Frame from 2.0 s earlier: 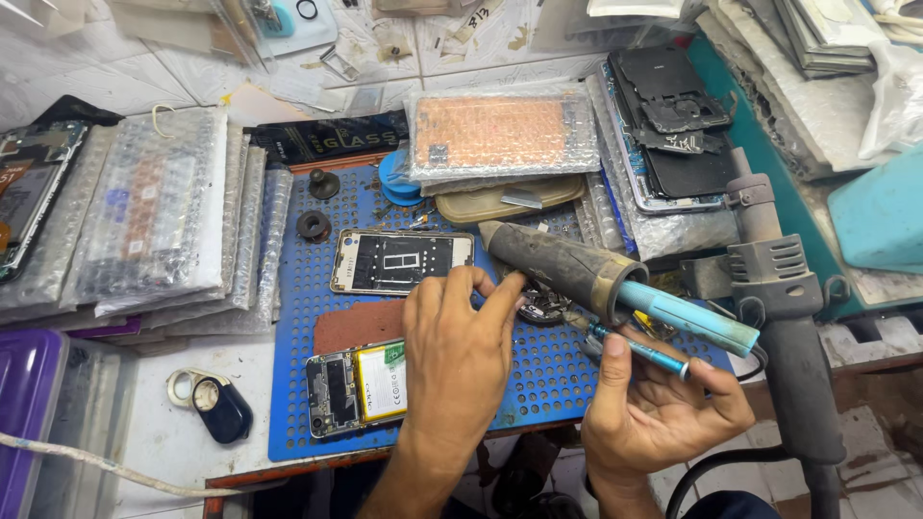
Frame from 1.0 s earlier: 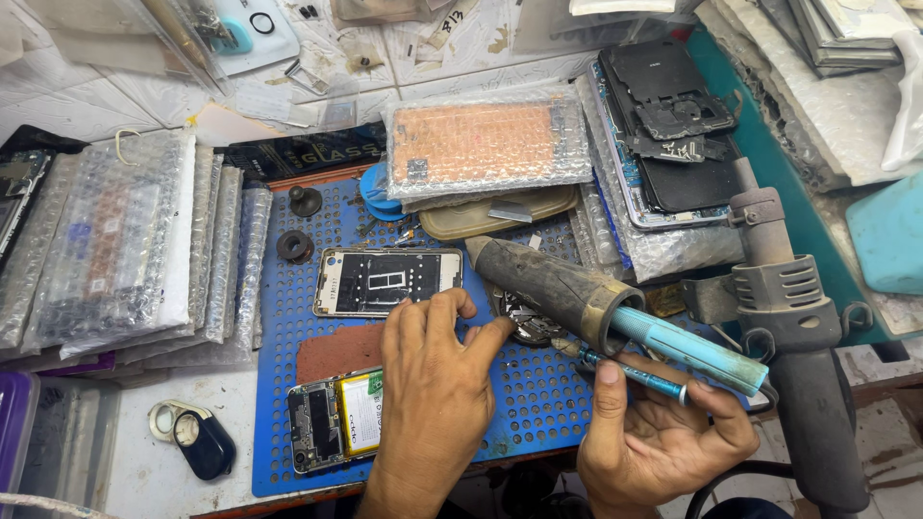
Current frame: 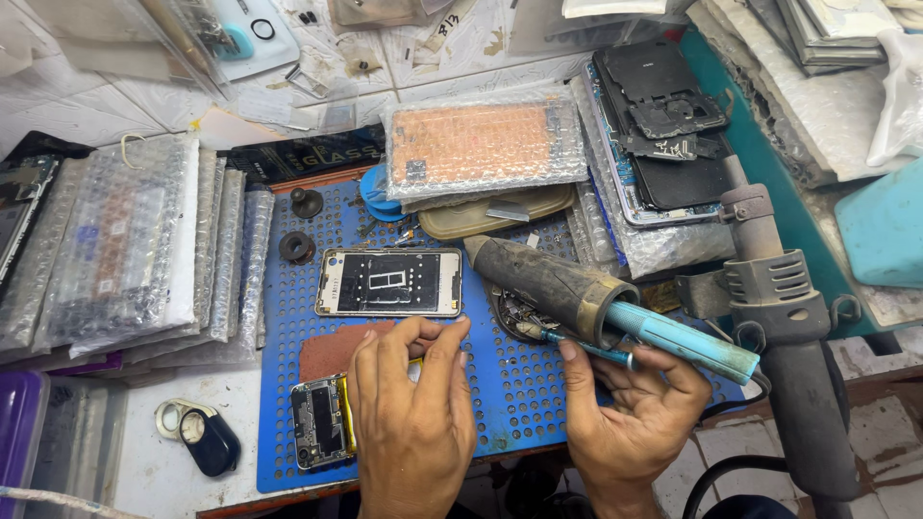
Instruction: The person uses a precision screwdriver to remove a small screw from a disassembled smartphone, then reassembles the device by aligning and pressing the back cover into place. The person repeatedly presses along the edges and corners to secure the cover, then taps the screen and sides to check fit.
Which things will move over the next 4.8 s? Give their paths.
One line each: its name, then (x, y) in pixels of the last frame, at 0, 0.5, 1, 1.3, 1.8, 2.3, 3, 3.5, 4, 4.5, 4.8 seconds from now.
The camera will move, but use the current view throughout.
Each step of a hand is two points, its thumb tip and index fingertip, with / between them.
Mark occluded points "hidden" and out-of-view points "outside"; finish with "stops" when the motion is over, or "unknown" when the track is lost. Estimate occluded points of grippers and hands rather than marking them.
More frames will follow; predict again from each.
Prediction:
blue precision screwdriver: (584, 347) (576, 369) (551, 369) (277, 448) (252, 470) (251, 457) (279, 444) (288, 439) (282, 450) (284, 458) (283, 460)
left hand: (465, 357)/(460, 321) (498, 376)/(477, 348) (260, 445)/(222, 458) (261, 464)/(224, 474) (269, 466)/(232, 477) (270, 456)/(237, 462) (277, 452)/(238, 463) (281, 451)/(243, 467) stops
right hand: (571, 352)/(648, 345) (578, 370)/(656, 363) (538, 366)/(606, 373) (297, 447)/(300, 430) (272, 462)/(260, 459) (278, 448)/(248, 459) (294, 439)/(304, 414) (301, 435)/(313, 410) (297, 445)/(302, 426) (303, 449)/(307, 442) (303, 452)/(306, 449)

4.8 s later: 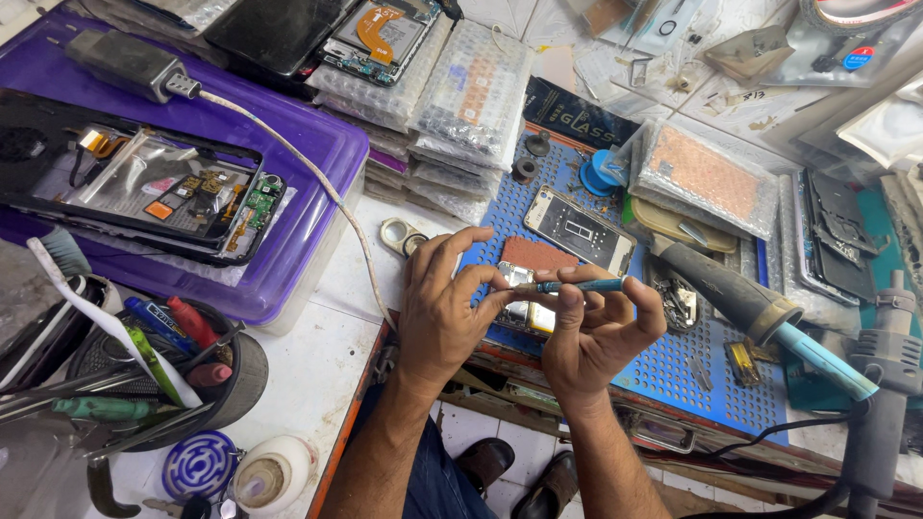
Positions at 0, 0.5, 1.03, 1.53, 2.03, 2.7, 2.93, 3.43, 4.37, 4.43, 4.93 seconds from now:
blue precision screwdriver: (565, 287) (551, 275) (567, 245) (557, 242) (558, 243) (556, 243) (558, 246) (558, 248) (374, 301) stops
left hand: (514, 296)/(497, 283) (524, 303)/(502, 275) (494, 303)/(503, 288) (495, 301)/(504, 286) (497, 302)/(505, 287) (497, 302)/(505, 287) (496, 301)/(506, 287) (497, 302)/(508, 288) (474, 350)/(397, 286) (476, 348)/(403, 282) (486, 337)/(422, 270)
right hand: (568, 292)/(624, 279) (549, 281)/(596, 262) (566, 249)/(605, 212) (554, 253)/(592, 214) (556, 250)/(592, 210) (549, 258)/(591, 213) (553, 258)/(593, 216) (549, 265)/(588, 224) (500, 235)/(504, 212) (554, 217)/(556, 199) (592, 238)/(594, 215)

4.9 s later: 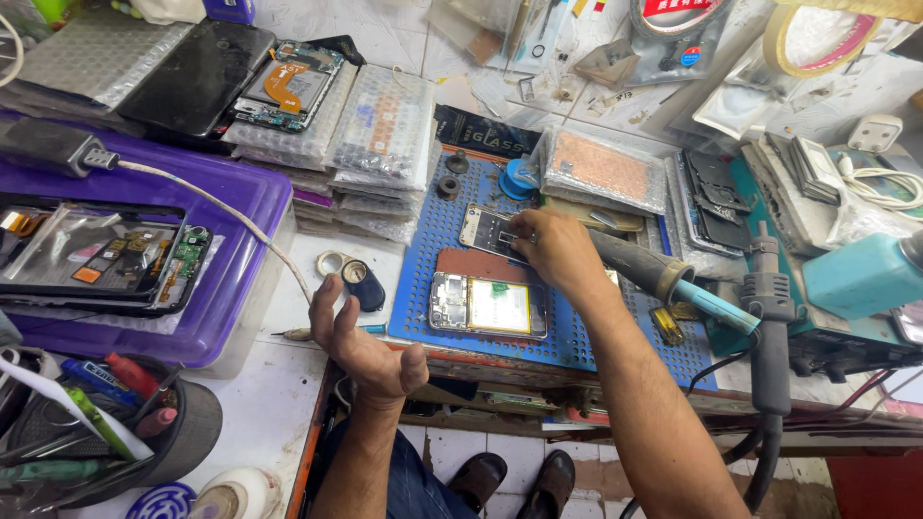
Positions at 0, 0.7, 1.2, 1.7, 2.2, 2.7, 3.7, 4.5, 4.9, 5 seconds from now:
white smartphone body: (489, 307) (489, 307) (489, 307) (489, 307) (489, 307) (489, 307) (489, 307) (487, 279) (504, 304) (504, 341)
gold phone back cover: (500, 235) (500, 235) (500, 235) (509, 242) (501, 266) (494, 334) (472, 422) (453, 400) (461, 402) (467, 408)
white SIM card tray: hidden (548, 249) (567, 332) stops
left hand: (419, 348)/(349, 297) (421, 337)/(360, 290) (420, 326)/(367, 287) (421, 324)/(372, 291) (406, 334)/(371, 265) (469, 357)/(462, 303) (435, 418)/(443, 376) (406, 400)/(418, 362) (399, 399)/(417, 358) (397, 400)/(422, 358)
right hand: (518, 245)/(516, 225) (548, 266)/(561, 265) (553, 284)/(543, 259) (550, 274)/(546, 260) (577, 337)/(583, 326) (602, 377)/(613, 356) (516, 372)/(522, 328) (508, 298)/(497, 269) (526, 304)/(505, 271) (517, 346)/(495, 300)

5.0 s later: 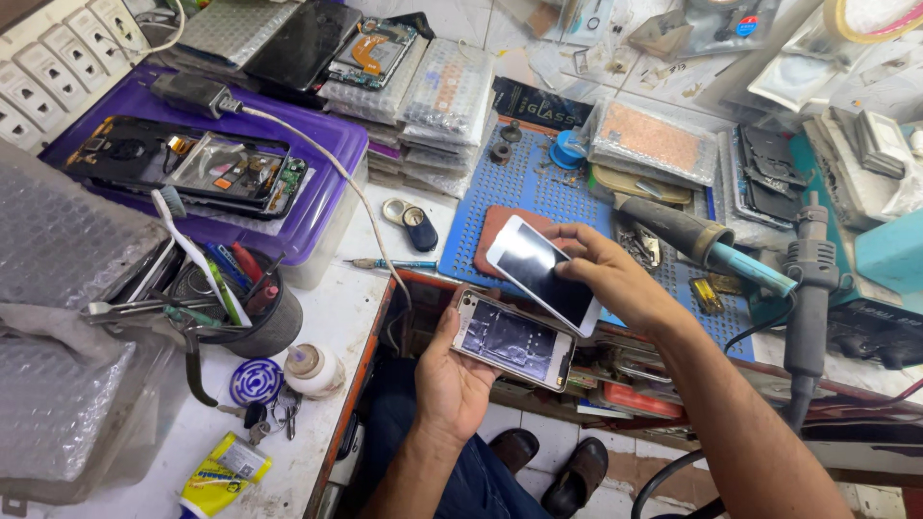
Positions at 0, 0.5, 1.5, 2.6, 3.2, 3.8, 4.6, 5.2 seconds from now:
white smartphone body: (547, 275) (515, 336) (513, 346) (522, 361) (542, 383) (568, 381) stops
gold phone back cover: (508, 340) (494, 364) (498, 373) hidden (545, 373) (570, 365) stops
left hand: (447, 310)/(472, 282) (439, 311)/(474, 288) (441, 318)/(481, 291) (501, 350)/(493, 302) (513, 385)/(513, 359) (539, 384)/(530, 365) (558, 403)/(547, 370) (558, 398)/(547, 366)
right hand: (558, 275)/(542, 238) (526, 387)/(524, 295) (517, 396)/(506, 331) (530, 409)/(511, 345) (561, 403)/(563, 371) (587, 395)/(602, 370) (594, 405)/(605, 381) (594, 398)/(604, 377)

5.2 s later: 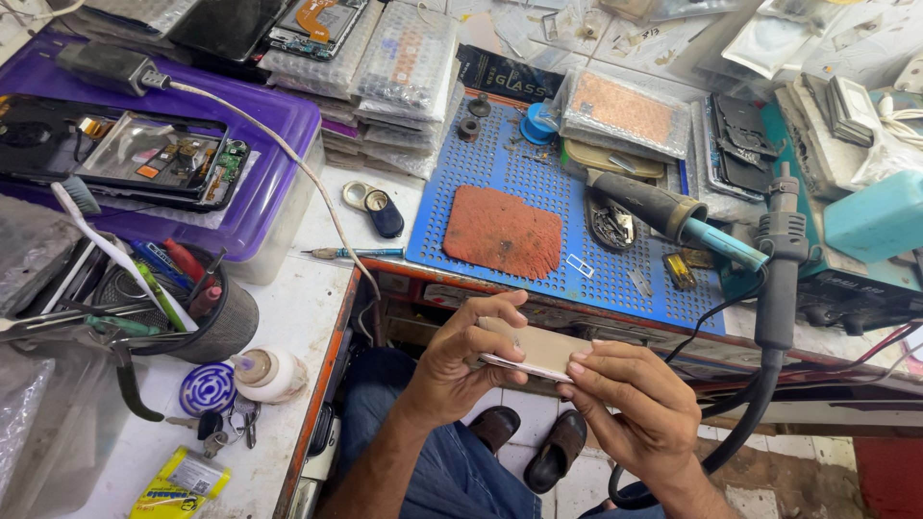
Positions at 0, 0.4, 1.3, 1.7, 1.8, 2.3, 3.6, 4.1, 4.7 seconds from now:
white smartphone body: (537, 371) (551, 377) (502, 345) (503, 349) (503, 348) (495, 346) (483, 349) (497, 350) (499, 348)
gold phone back cover: (539, 350) (552, 355) (509, 337) (513, 336) (513, 335) (519, 329) (496, 336) (515, 324) (511, 333)
left hand: (527, 388)/(515, 356) (515, 380)/(504, 352) (478, 328)/(484, 280) (520, 360)/(485, 282) (520, 360)/(483, 281) (501, 362)/(480, 280) (482, 361)/(480, 276) (507, 369)/(494, 284) (517, 378)/(490, 280)
right hand: (563, 386)/(573, 365) (566, 409)/(572, 336) (551, 416)/(549, 330) (557, 406)/(565, 339) (558, 405)/(565, 336) (565, 391)/(558, 330) (540, 414)/(556, 373) (525, 388)/(524, 328) (525, 400)/(521, 346)

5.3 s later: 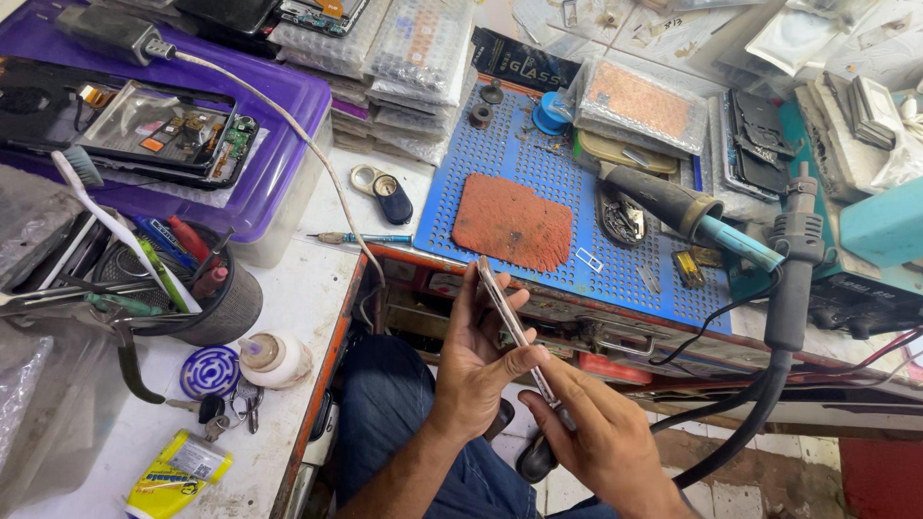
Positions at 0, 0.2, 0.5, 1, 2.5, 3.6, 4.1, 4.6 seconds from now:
white smartphone body: (519, 342) (516, 336) (520, 337) (540, 348) (551, 356) (565, 356) (554, 352) (552, 352)
gold phone back cover: (526, 339) (523, 333) (533, 333) (538, 312) (551, 347) (564, 341) (555, 345) (554, 345)
left hand: (536, 355)/(483, 267) (534, 352)/(478, 269) (509, 334)/(470, 271) (530, 352)/(518, 312) (550, 360)/(549, 337) (553, 362)/(548, 329) (544, 360)/(541, 334) (542, 360)/(536, 335)
right hand: (526, 404)/(540, 354) (529, 408)/(551, 371) (552, 400)/(569, 376) (570, 379)/(599, 327) (570, 365)/(579, 339) (604, 353)/(612, 330) (568, 366)/(579, 338) (567, 363)/(574, 340)

